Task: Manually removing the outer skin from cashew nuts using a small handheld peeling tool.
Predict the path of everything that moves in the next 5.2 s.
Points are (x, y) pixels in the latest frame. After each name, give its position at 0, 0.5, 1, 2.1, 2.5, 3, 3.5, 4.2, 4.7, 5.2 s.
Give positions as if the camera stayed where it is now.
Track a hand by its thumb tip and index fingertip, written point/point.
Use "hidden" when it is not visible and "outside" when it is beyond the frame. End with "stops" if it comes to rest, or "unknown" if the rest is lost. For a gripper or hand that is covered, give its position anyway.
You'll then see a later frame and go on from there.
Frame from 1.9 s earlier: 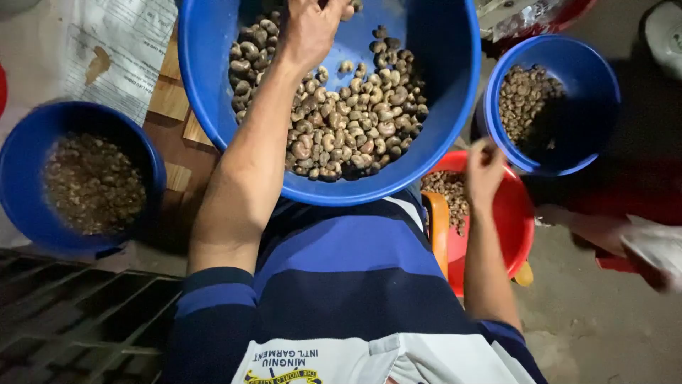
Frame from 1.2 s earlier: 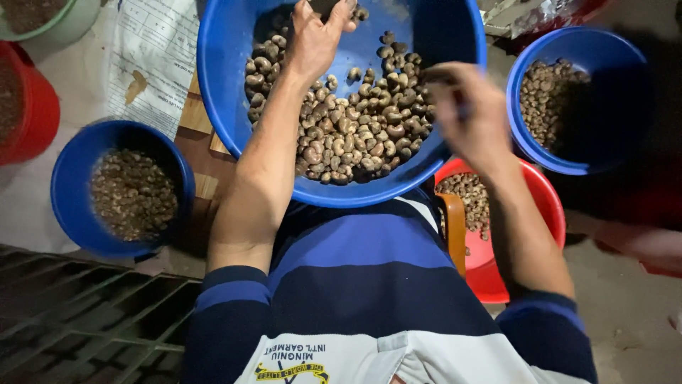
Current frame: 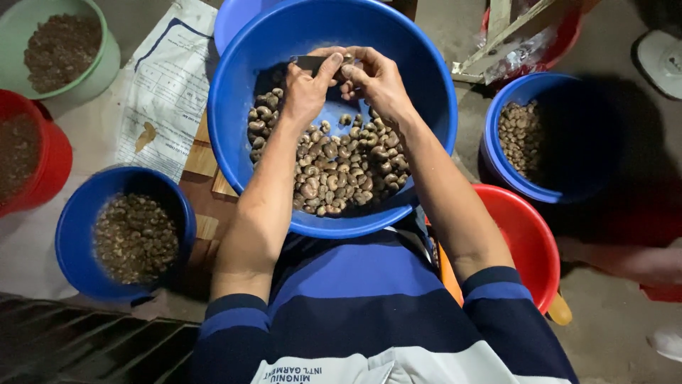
handful of cashew nuts: (351, 69) (351, 68) (349, 69) (351, 59) (354, 56) (442, 64) (463, 222) hidden hidden hidden
handful of cashew nuts: hidden hidden hidden hidden hidden hidden hidden (325, 145) (348, 70) (351, 63)
left hand: (340, 59)/(345, 52) (342, 64)/(348, 59) (343, 64)/(347, 56) (339, 57)/(345, 45) (341, 56)/(348, 45) (338, 59)/(344, 50) (340, 63)/(343, 57) (331, 56)/(332, 46) (335, 56)/(340, 48) (341, 60)/(347, 53)
right hand: (346, 67)/(341, 55) (348, 74)/(344, 54) (343, 75)/(344, 56) (353, 63)/(345, 49) (359, 59)/(353, 44) (424, 63)/(438, 45) (451, 225)/(459, 226) (334, 144)/(318, 131) (349, 76)/(343, 57) (347, 71)/(348, 50)

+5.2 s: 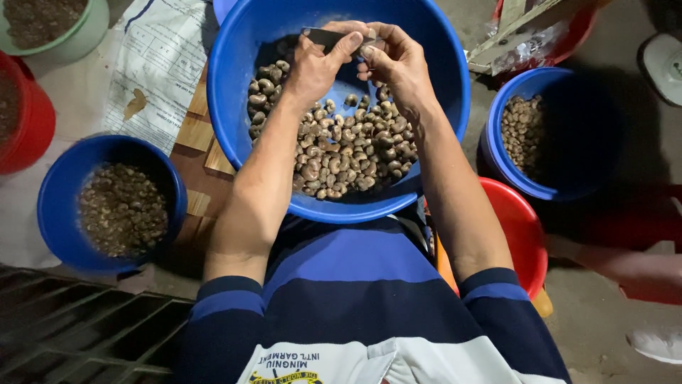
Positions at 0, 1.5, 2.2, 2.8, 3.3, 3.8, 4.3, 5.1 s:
small dark peeling knife: (325, 37) (331, 43) (336, 43) (324, 38) (334, 44) (328, 40) (306, 43) (308, 32)
handful of cashew nuts: (369, 42) (372, 45) (372, 48) (392, 45) (464, 214) hidden hidden hidden
handful of cashew nuts: hidden hidden hidden hidden hidden hidden (322, 120) (362, 41)
left hand: (360, 38)/(366, 31) (362, 45)/(371, 41) (363, 46)/(367, 37) (352, 37)/(357, 29) (357, 45)/(362, 41) (350, 41)/(355, 31) (325, 34)/(331, 29) (343, 25)/(347, 18)
right hand: (364, 50)/(366, 28) (360, 54)/(373, 33) (360, 55)/(370, 34) (376, 53)/(384, 35) (460, 206)/(465, 206) (502, 122)/(526, 106) (323, 113)/(334, 123) (376, 34)/(368, 29)

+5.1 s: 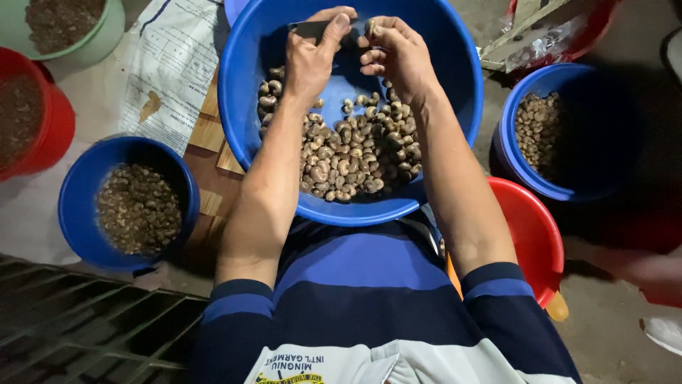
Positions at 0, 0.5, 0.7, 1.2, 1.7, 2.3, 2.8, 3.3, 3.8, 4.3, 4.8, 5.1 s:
small dark peeling knife: (312, 30) (324, 35) (322, 34) (322, 35) (330, 38) (325, 38) (318, 33) (314, 36) (310, 40) (306, 44) (310, 33) (323, 39)
handful of cashew nuts: (367, 37) (365, 34) (366, 34) (362, 36) (368, 41) (368, 42) (371, 31) (481, 189) hidden hidden hidden hidden
handful of cashew nuts: hidden hidden hidden hidden hidden hidden hidden hidden hidden (325, 119) (359, 49) (371, 42)
left hand: (346, 22)/(351, 15) (358, 31)/(362, 22) (356, 31)/(363, 21) (355, 32)/(362, 22) (359, 38)/(362, 28) (357, 36)/(359, 27) (350, 28)/(356, 18) (348, 31)/(353, 14) (333, 26)/(343, 30) (327, 33)/(335, 33) (340, 24)/(348, 18) (359, 36)/(366, 29)
right hand: (380, 29)/(372, 25) (365, 39)/(363, 19) (367, 38)/(359, 20) (360, 44)/(354, 24) (358, 48)/(366, 30) (354, 48)/(358, 33) (372, 33)/(373, 26) (471, 183)/(477, 180) (515, 123)/(532, 110) (307, 99)/(314, 107) (361, 51)/(356, 43) (378, 43)/(374, 27)

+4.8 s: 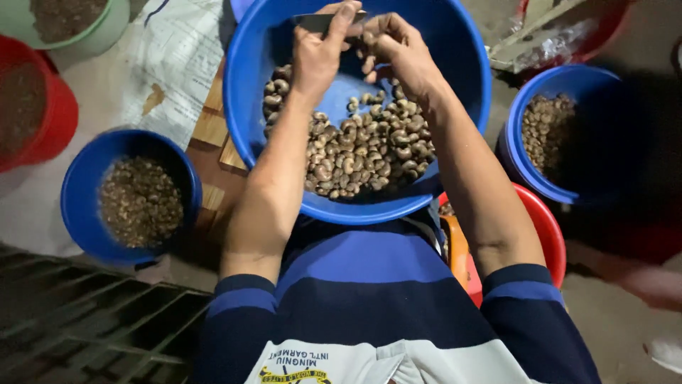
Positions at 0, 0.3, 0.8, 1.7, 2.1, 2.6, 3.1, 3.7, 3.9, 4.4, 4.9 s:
small dark peeling knife: (318, 22) (332, 29) (333, 31) (333, 29) (346, 37) (341, 36) (330, 27) stops
handful of cashew nuts: (368, 39) (380, 32) (381, 35) (380, 31) (384, 37) (376, 42) (516, 73) (489, 197) hidden hidden hidden
handful of cashew nuts: hidden hidden hidden hidden hidden hidden hidden hidden hidden (353, 101) (365, 86)
left hand: (350, 13)/(357, 6) (370, 25)/(376, 18) (369, 29)/(375, 20) (367, 25)/(373, 15) (375, 41)/(379, 29) (372, 38)/(377, 32) (357, 27)/(361, 15) (356, 26)/(361, 26) (359, 27)/(361, 17) (348, 28)/(350, 19) (347, 31)/(353, 23)
right hand: (370, 41)/(365, 33) (388, 33)/(384, 15) (382, 41)/(378, 21) (381, 39)/(380, 19) (376, 44)/(384, 30) (369, 49)/(379, 30) (501, 75)/(532, 59) (479, 186)/(490, 185) (526, 114)/(538, 104) (343, 111)/(361, 89) (362, 83)/(364, 79)

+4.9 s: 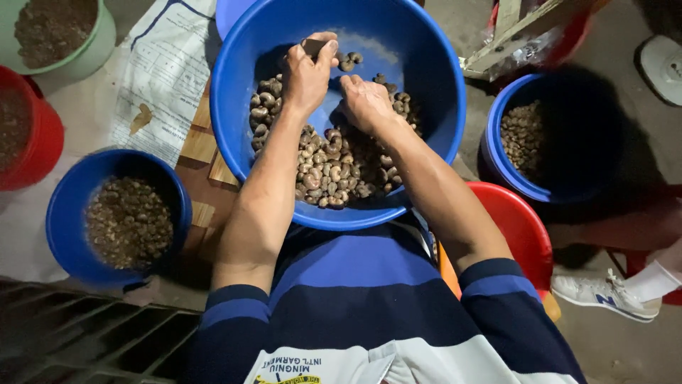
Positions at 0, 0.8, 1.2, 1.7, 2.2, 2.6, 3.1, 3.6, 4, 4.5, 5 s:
handful of cashew nuts: (351, 98) (361, 49) (361, 50) (361, 43) (359, 43) (355, 47) (355, 49) (358, 38) (364, 51) (477, 183) hidden
left hand: (332, 46)/(337, 38) (348, 44)/(354, 37) (347, 46)/(351, 38) (351, 50)/(356, 40) (350, 47)/(354, 36) (346, 43)/(350, 34) (348, 44)/(351, 36) (347, 40)/(352, 30) (346, 35)/(348, 27) (339, 37)/(331, 12) (341, 39)/(346, 27)
right hand: (348, 95)/(349, 92) (354, 54)/(357, 55) (353, 53)/(358, 44) (358, 51)/(353, 36) (354, 50)/(353, 30) (350, 53)/(348, 34) (350, 56)/(350, 40) (359, 45)/(355, 28) (370, 37)/(357, 34) (474, 171)/(475, 171) (500, 127)/(507, 118)

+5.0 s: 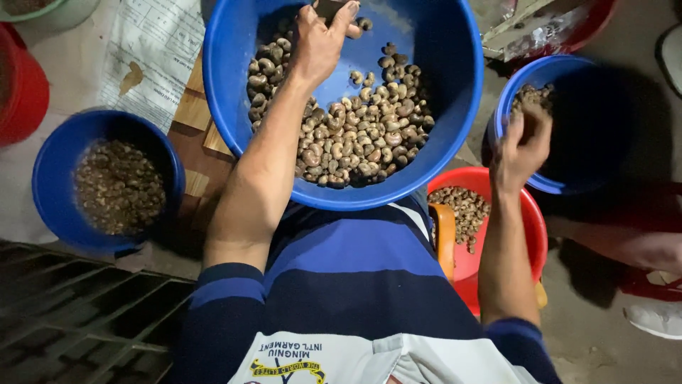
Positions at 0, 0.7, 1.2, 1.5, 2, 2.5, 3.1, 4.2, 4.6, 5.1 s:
small dark peeling knife: (329, 9) (328, 12) (324, 12) outside (338, 20) outside stops
handful of cashew nuts: hidden (387, 63) (370, 24) (409, 19) (405, 17) (384, 13) (388, 7) (368, 0) (369, 5) (453, 4)
left hand: (351, 7)/outside (351, 12)/(355, 1) (351, 9)/(358, 1) outside (369, 27)/(372, 20) (362, 5)/outside (359, 4)/outside outside stops
right hand: (515, 115)/(523, 105) (379, 59)/(383, 58) (372, 17)/(369, 15) (410, 15)/(407, 14) (404, 11)/(405, 9) (385, 10)/(385, 10) (392, 3)/outside (370, 2)/outside (365, 11)/outside (439, 0)/outside

